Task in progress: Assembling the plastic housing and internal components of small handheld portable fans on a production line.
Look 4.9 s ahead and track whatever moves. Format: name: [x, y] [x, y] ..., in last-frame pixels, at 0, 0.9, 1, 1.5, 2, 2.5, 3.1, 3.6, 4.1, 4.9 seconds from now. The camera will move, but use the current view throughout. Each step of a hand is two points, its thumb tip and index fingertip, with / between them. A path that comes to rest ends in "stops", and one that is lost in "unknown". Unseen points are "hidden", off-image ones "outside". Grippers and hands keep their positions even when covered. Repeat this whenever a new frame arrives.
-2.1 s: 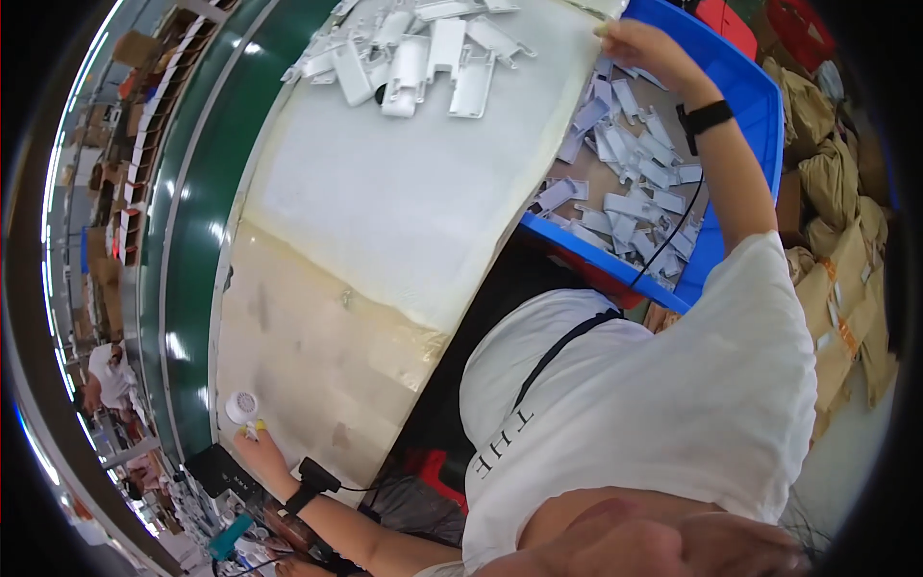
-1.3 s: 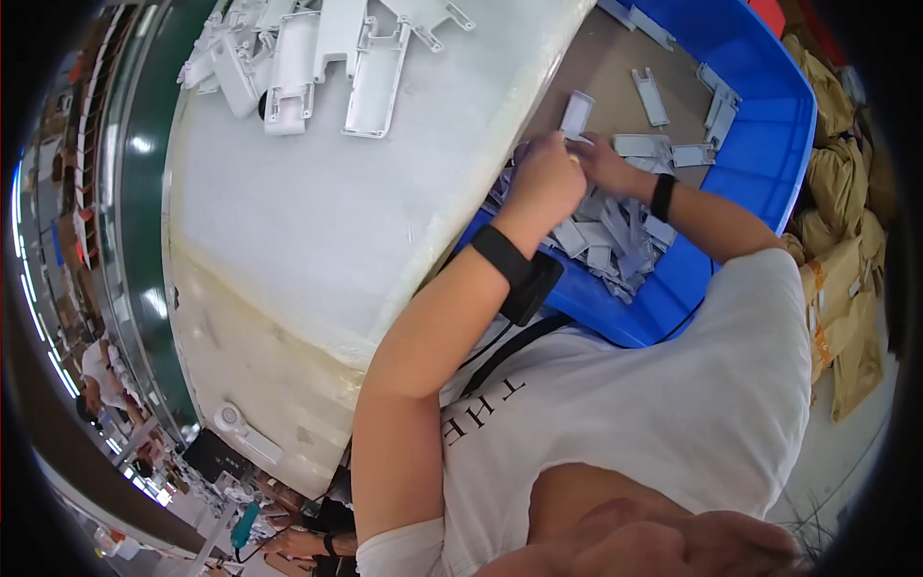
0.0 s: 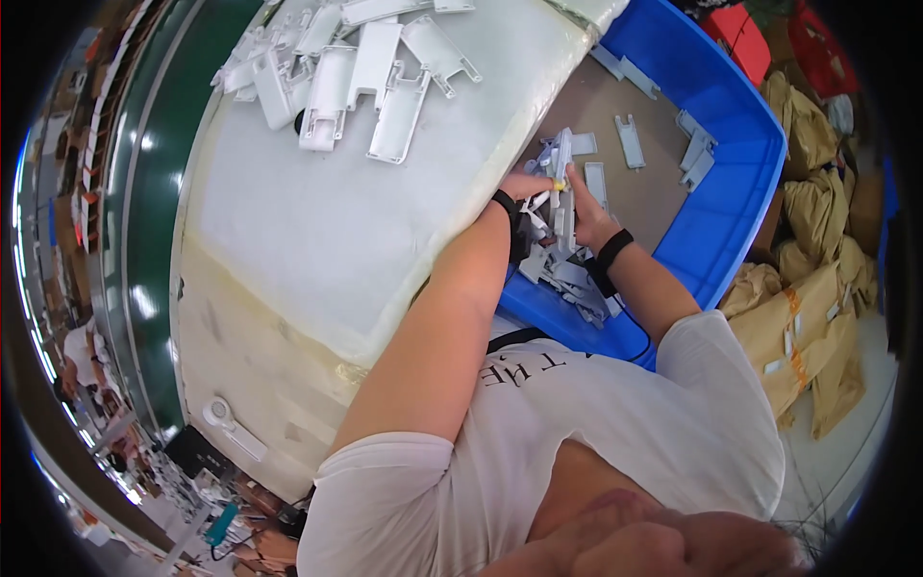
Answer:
bunch of white plastic covers: [557, 199] [328, 83] [302, 88] [282, 178] [282, 178] [282, 178] [282, 178] [282, 178] hidden hidden
bunch of white plastic covers: hidden hidden hidden [480, 318] [588, 246] [535, 237] [558, 179] [289, 128] [244, 168] hidden
white handheld fan: hidden [134, 106] [134, 106] [134, 106] [134, 106] [134, 106] [134, 106] [134, 106] [134, 106] [143, 306]
left hand: [572, 182]/[543, 170] [333, 118]/[255, 64] [293, 119]/[239, 85] [396, 143]/[366, 85] [536, 215]/[531, 211] [538, 218]/[501, 187] [576, 209]/[577, 168] [386, 166]/[322, 106] [273, 219]/[227, 199] [151, 301]/[152, 259]
right hand: [571, 168]/[537, 189] [366, 11]/[327, 21] [300, 39]/[285, 51] [625, 53]/[612, 54] [628, 215]/[640, 222] [526, 200]/[509, 221] [584, 171]/[540, 184] [409, 74]/[370, 63] [192, 103]/[227, 76] [151, 266]/[152, 252]

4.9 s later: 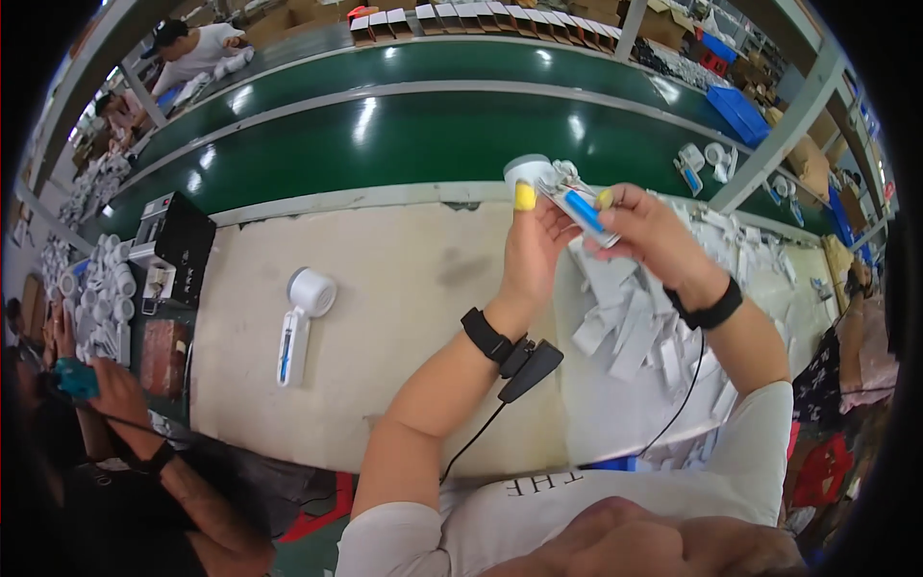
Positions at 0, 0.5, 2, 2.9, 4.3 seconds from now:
white handheld fan: [562, 198] [542, 394] [549, 340] [499, 300] [368, 290]
white plastic handle cover: hidden hidden hidden [546, 323] [427, 327]
left hand: [536, 196]/[569, 190] [524, 325]/[552, 330] [534, 334]/[542, 323] [493, 292]/[505, 271] [402, 298]/[405, 258]
right hand: [606, 212]/[600, 202] [561, 374]/[578, 299] [639, 313]/[657, 255] [546, 347]/[551, 285] [480, 386]/[495, 364]

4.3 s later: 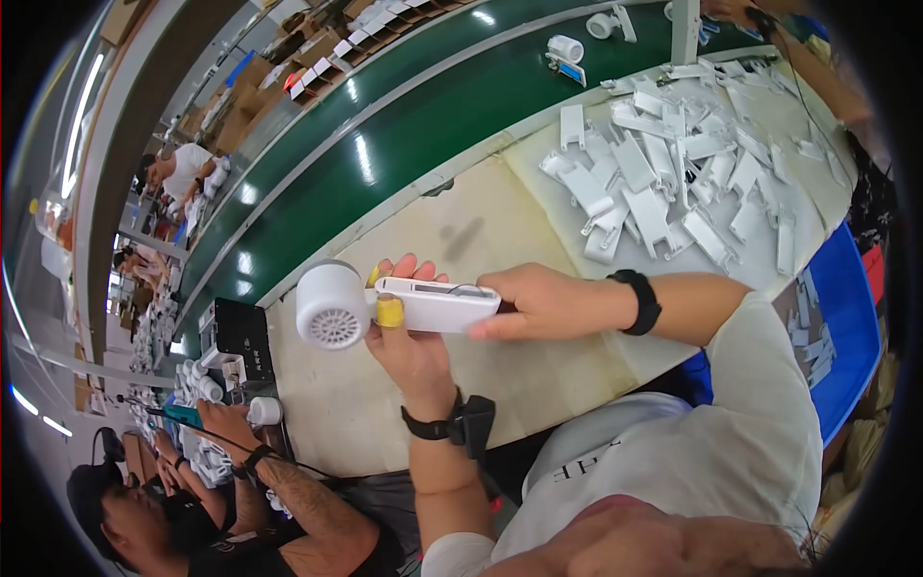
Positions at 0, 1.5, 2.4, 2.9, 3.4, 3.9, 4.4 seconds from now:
white handheld fan: [387, 306] [265, 434] [265, 434] [265, 434] [265, 434] [265, 434] hidden
white plastic handle cover: [441, 313] [319, 386] hidden hidden hidden hidden hidden
white handheld fan: [565, 58] [503, 318] [549, 278] [523, 275] [462, 273] [445, 277] [421, 295]
white plastic handle cover: hidden hidden hidden hidden hidden [521, 262] [477, 271]
left hand: [381, 297]/[381, 266] [474, 277]/[496, 261] [544, 305]/[530, 284] [535, 298]/[537, 288] [471, 265]/[472, 241] [455, 271]/[457, 242] [447, 279]/[435, 252]
right hand: [490, 342]/[504, 317] [562, 317]/[521, 234] [597, 270]/[541, 217] [553, 260]/[511, 227] [634, 157]/[632, 127] [550, 270]/[520, 219] [494, 293]/[460, 254]

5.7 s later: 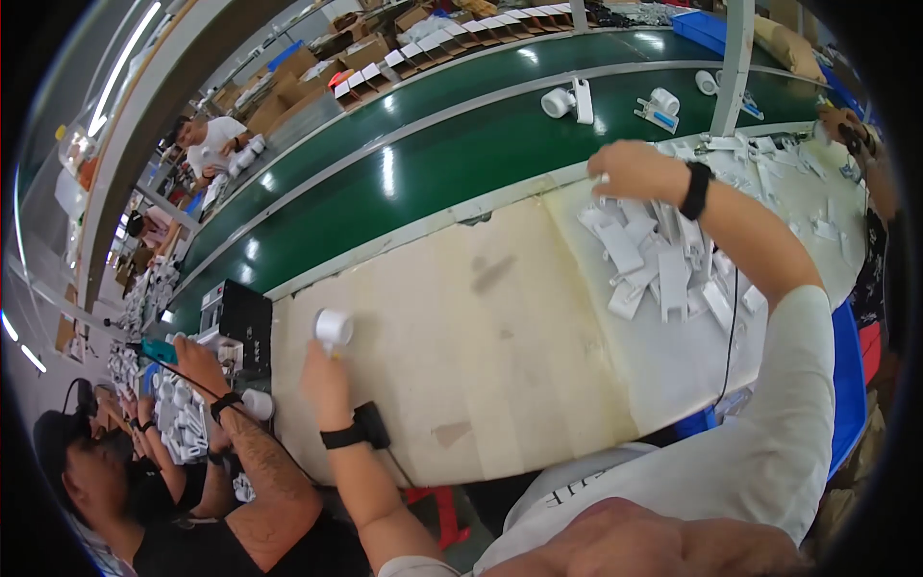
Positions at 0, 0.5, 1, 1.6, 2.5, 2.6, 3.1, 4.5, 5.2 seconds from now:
white handheld fan: [330, 338] [321, 358] stops
white handheld fan: [568, 101] [545, 96] [442, 311] [470, 397] [500, 370] [504, 369] [514, 372] [464, 318] [472, 330]
white plastic handle cover: hidden hidden hidden hidden hidden hidden hidden [615, 388] [517, 318]
left hand: [339, 358]/[324, 350] [429, 335]/[424, 319] [463, 266]/[494, 255] [489, 325]/[510, 314] [536, 336]/[538, 323] [537, 338]/[538, 325] [557, 356]/[541, 335] [465, 303]/[468, 276] [475, 315]/[481, 285]
right hand: [592, 201]/[594, 186] [553, 107]/[562, 109] [532, 291]/[510, 269] [573, 342]/[550, 272] [597, 288]/[577, 272] [599, 289]/[576, 273] [590, 335]/[536, 290] [639, 367]/[613, 350] [549, 333]/[529, 291]

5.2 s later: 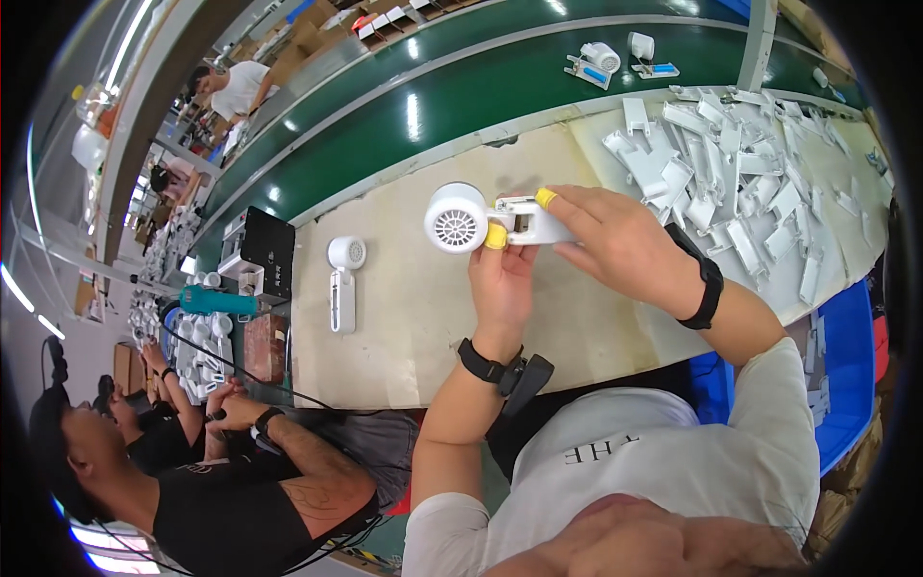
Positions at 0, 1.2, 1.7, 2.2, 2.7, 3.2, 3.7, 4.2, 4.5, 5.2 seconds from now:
white handheld fan: [493, 221] [399, 224] [363, 243] [346, 285] stops
white plastic handle cover: [539, 224] [443, 298] [396, 298] [362, 297] stops
white handheld fan: [593, 63] [593, 63] [565, 64] [478, 185] [548, 241] [575, 264] [590, 222] [589, 237] [585, 241] [513, 221]
left hand: [497, 224]/[503, 197] [373, 282]/[369, 232] [370, 267]/[349, 255] [450, 193]/[485, 180] [507, 212]/[552, 207] [525, 224]/[562, 217] [561, 253]/[564, 236] [583, 274]/[568, 256] [587, 277]/[570, 259] [515, 222]/[528, 206]
right hand: [571, 244]/[551, 195] [499, 299]/[512, 266] [558, 86]/[558, 86] [531, 231]/[512, 210] [596, 282]/[572, 240] [605, 281]/[584, 223] [616, 214]/[604, 185] [627, 244]/[582, 180] [617, 245]/[568, 206] [630, 168]/[630, 135]

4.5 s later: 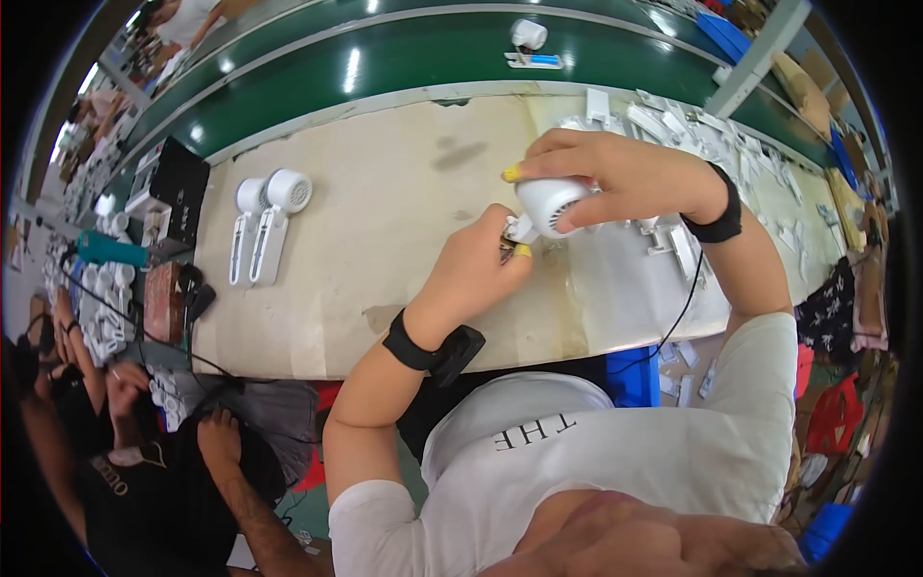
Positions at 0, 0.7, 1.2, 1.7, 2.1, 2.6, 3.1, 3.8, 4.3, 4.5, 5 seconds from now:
white handheld fan: [535, 216] [460, 181] [434, 172] [393, 197] [358, 156] [297, 156] [290, 153] [368, 163] [375, 177] [373, 182] [373, 187]
white plastic handle cover: hidden [574, 137] [485, 189] [452, 220] [420, 220] [359, 230] [360, 202] [451, 195] [461, 216] [468, 211] [473, 213]
white handheld fan: [532, 48] [532, 48] [532, 48] [532, 48] [532, 48] [476, 49] [440, 47] [385, 45] stops
left hand: [526, 256]/[509, 233] [460, 183]/[476, 169] [440, 181]/[450, 158] [406, 199]/[400, 166] [351, 183]/[357, 138] [328, 194]/[340, 171] [325, 180]/[332, 161] [382, 170]/[396, 145] [404, 182]/[402, 153] [410, 188]/[395, 153] [411, 193]/[393, 156]
right hand: [571, 227]/[525, 177] [583, 156]/[590, 125] [501, 215]/[483, 153] [487, 231]/[480, 203] [454, 252]/[480, 222] [475, 70]/[481, 59] [443, 85]/[437, 65] [457, 199]/[439, 154] [469, 226]/[444, 180] [468, 232]/[440, 174] [473, 242]/[443, 180]

